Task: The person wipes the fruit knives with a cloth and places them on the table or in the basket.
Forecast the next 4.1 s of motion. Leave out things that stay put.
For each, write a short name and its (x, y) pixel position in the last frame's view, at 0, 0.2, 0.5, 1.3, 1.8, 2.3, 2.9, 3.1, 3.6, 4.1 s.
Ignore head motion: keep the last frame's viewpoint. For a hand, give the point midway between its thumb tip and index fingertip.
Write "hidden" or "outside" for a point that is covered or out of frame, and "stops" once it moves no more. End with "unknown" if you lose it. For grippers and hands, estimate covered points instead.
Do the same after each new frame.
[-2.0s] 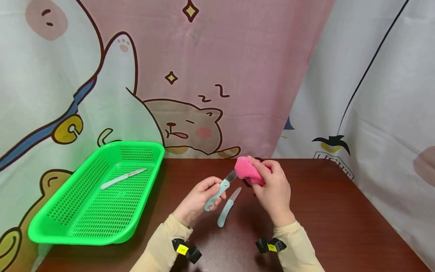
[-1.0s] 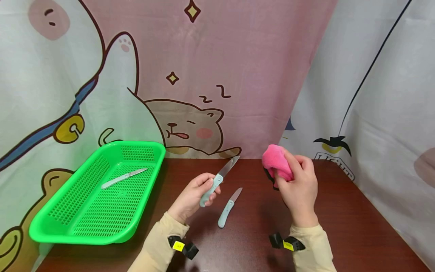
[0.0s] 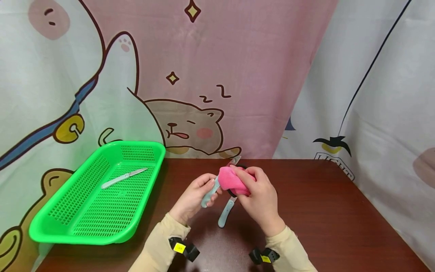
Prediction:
pink cloth: (232, 181) (230, 181) (231, 180) (253, 168) (262, 165) (263, 165) (241, 175) (233, 178) (235, 178) (249, 171)
right hand: (238, 179) (236, 179) (237, 178) (262, 168) (271, 164) (272, 164) (250, 173) (240, 177) (241, 177) (257, 170)

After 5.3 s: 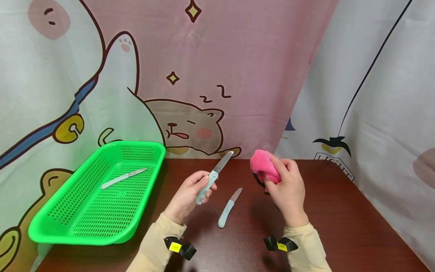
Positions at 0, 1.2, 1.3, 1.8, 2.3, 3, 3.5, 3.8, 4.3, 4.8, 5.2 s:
pink cloth: (263, 165) (262, 166) (262, 166) (255, 168) (239, 175) (235, 177) (254, 168) (257, 167) (245, 172) (231, 181) (232, 181)
fruit knife with pale blue handle: (214, 175) (209, 168) (209, 168) (211, 169) (218, 173) (221, 177) (223, 178) (221, 176) (219, 175) (216, 175) (219, 181)
left hand: (218, 180) (211, 173) (211, 172) (212, 172) (219, 175) (223, 178) (224, 179) (222, 177) (220, 178) (221, 180) (223, 181)
right hand: (273, 165) (272, 164) (272, 164) (265, 168) (249, 174) (244, 176) (263, 168) (267, 166) (254, 172) (239, 180) (239, 178)

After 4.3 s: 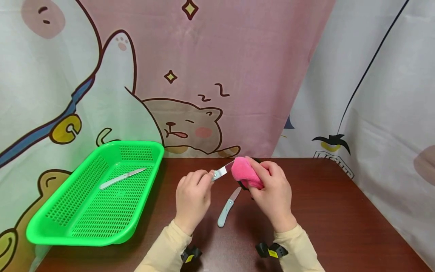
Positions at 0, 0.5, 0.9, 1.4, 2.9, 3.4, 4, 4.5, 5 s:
pink cloth: (244, 172) (230, 180) (231, 180) (245, 171) (252, 168) (230, 180) (248, 170) (262, 164) (262, 165)
fruit knife with pale blue handle: (217, 175) (216, 174) (218, 180) (223, 178) (218, 175) (216, 177) (222, 178) (219, 177) (197, 159)
left hand: (219, 177) (220, 179) (222, 180) (223, 180) (220, 177) (221, 179) (224, 180) (220, 178) (196, 160)
right hand: (253, 171) (238, 179) (238, 178) (253, 171) (262, 166) (239, 178) (258, 169) (272, 163) (272, 164)

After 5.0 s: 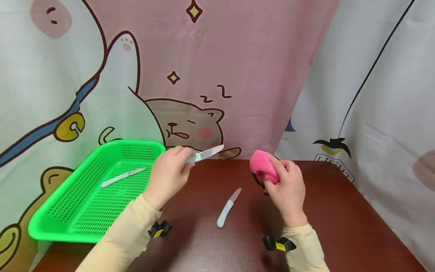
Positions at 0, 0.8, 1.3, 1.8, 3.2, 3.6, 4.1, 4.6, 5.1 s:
fruit knife with pale blue handle: (198, 157) (139, 151) (131, 169) (127, 178) (125, 181) stops
left hand: (197, 160) (139, 156) (132, 172) (130, 181) (143, 152) (180, 157) (221, 183) (233, 205) (232, 211)

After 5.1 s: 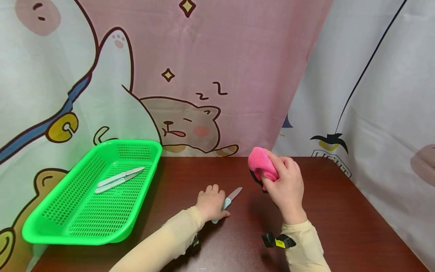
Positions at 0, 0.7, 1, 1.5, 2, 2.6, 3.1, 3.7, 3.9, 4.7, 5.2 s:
pink cloth: (260, 163) (261, 163) (261, 163) (261, 163) (261, 163) (245, 170) (233, 177) (254, 167) (257, 165) (260, 164) (231, 178)
fruit knife with pale blue handle: (227, 202) (225, 201) (224, 198) (223, 196) (221, 179) (222, 175) (222, 186) (227, 191) (227, 191) (217, 182) (216, 183)
left hand: (230, 209) (223, 205) (222, 204) (221, 202) (223, 185) (227, 182) (229, 190) (231, 198) (230, 198) (222, 188) (222, 188)
right hand: (271, 163) (270, 163) (271, 163) (271, 162) (271, 163) (254, 169) (242, 176) (263, 167) (267, 165) (269, 163) (239, 178)

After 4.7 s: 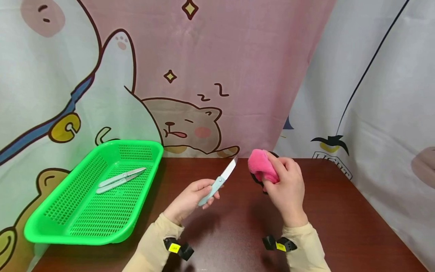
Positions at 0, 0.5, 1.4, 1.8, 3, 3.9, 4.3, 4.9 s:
pink cloth: (261, 165) (232, 179) (253, 168) (262, 166) (233, 179) (263, 165) stops
fruit knife with pale blue handle: (219, 182) (217, 184) (226, 189) (226, 188) (219, 185) (226, 189) (219, 183) (208, 173)
left hand: (223, 189) (223, 189) (229, 195) (229, 195) (225, 190) (228, 196) (223, 191) (209, 179)
right hand: (270, 164) (240, 179) (262, 169) (272, 165) (241, 178) (272, 165) stops

